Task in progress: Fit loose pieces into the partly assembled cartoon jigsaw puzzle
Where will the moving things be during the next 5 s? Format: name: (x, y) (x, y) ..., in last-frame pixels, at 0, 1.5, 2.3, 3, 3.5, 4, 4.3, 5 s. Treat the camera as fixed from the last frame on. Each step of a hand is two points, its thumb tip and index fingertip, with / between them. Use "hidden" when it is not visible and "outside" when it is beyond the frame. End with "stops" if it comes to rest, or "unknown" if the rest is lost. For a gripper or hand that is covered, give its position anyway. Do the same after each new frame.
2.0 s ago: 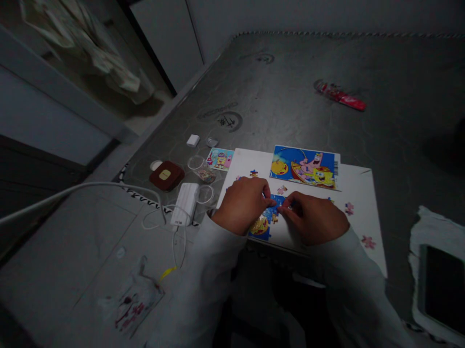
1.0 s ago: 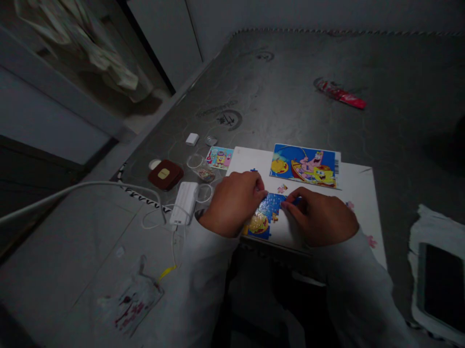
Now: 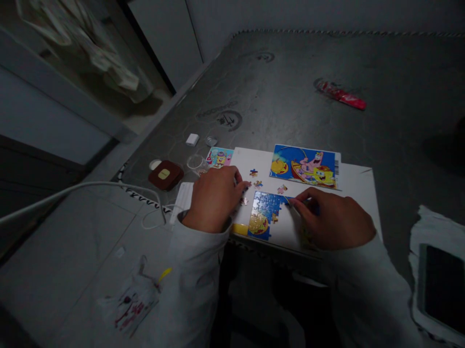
left hand: (245, 183)/(239, 186) (222, 197)/(229, 188) (223, 194)/(230, 187) (217, 179)/(219, 178) (225, 192)/(222, 183) (227, 192)/(221, 183) (225, 188)/(222, 182) (240, 178)/(231, 171)
right hand: (291, 200)/(297, 204) (293, 199)/(298, 201) (299, 199)/(302, 201) (298, 198)/(304, 200) (300, 199)/(305, 201) (300, 199)/(305, 200) (303, 198)/(307, 200) (306, 198)/(308, 198)

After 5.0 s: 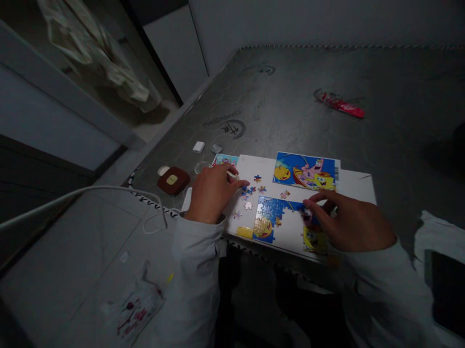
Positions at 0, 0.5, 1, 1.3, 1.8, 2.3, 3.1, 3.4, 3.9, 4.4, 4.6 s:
blue jigsaw piece: (244, 185) (244, 170) (248, 172) (246, 175) stops
left hand: (245, 183)/(236, 177) (244, 169)/(242, 182) (244, 177)/(244, 181) (243, 178)/(242, 183) (239, 186)/(239, 182) (239, 187)/(238, 184) (240, 188)/(239, 184) (237, 188)/(237, 183) (239, 189)/(234, 186) (237, 184)/(232, 186) (237, 184)/(231, 187)

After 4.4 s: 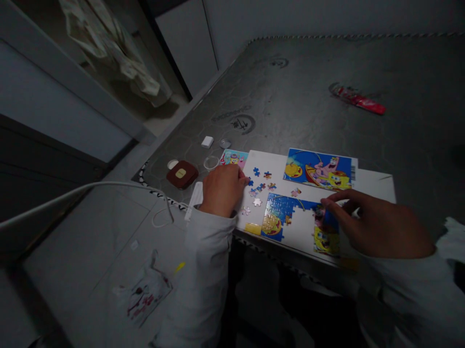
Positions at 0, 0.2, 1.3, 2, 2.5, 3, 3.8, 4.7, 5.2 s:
left hand: (246, 179)/(241, 182) (246, 180)/(240, 183) (249, 204)/(252, 195) (256, 206)/(256, 201) (259, 205)/(261, 202) (255, 201)/(251, 197) (255, 197)/(245, 200) (259, 192)/(248, 199) (258, 191)/(247, 197)
right hand: (323, 202)/(326, 204) (322, 203)/(327, 204) (323, 201)/(327, 203) (323, 202)/(328, 203) (318, 204)/(320, 205) (320, 204)/(321, 206) (369, 199)/(372, 207) (343, 212)/(343, 206) (347, 207)/(352, 210)

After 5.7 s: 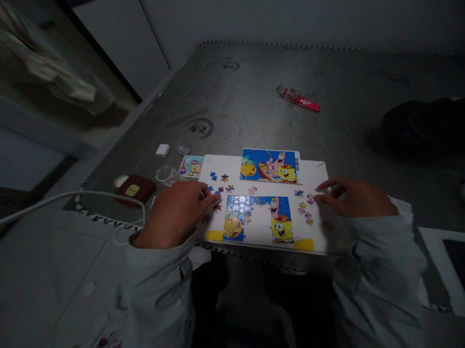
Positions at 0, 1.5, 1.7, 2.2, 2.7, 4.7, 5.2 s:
left hand: (215, 196)/(207, 204) (215, 196)/(208, 204) (216, 196)/(207, 204) (216, 196)/(208, 203) (201, 199)/(192, 206) unknown

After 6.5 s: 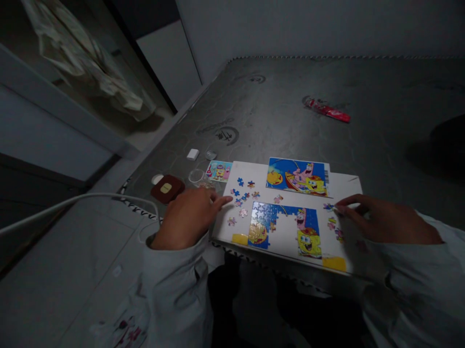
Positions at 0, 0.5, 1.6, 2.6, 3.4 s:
left hand: (226, 196)/(218, 209) (213, 183)/(213, 201) (229, 200)/(223, 204) (233, 201)/(224, 207) (236, 201)/(226, 206)
right hand: (341, 208)/(338, 209) (339, 207)/(341, 209) (339, 214)/(344, 212) stops

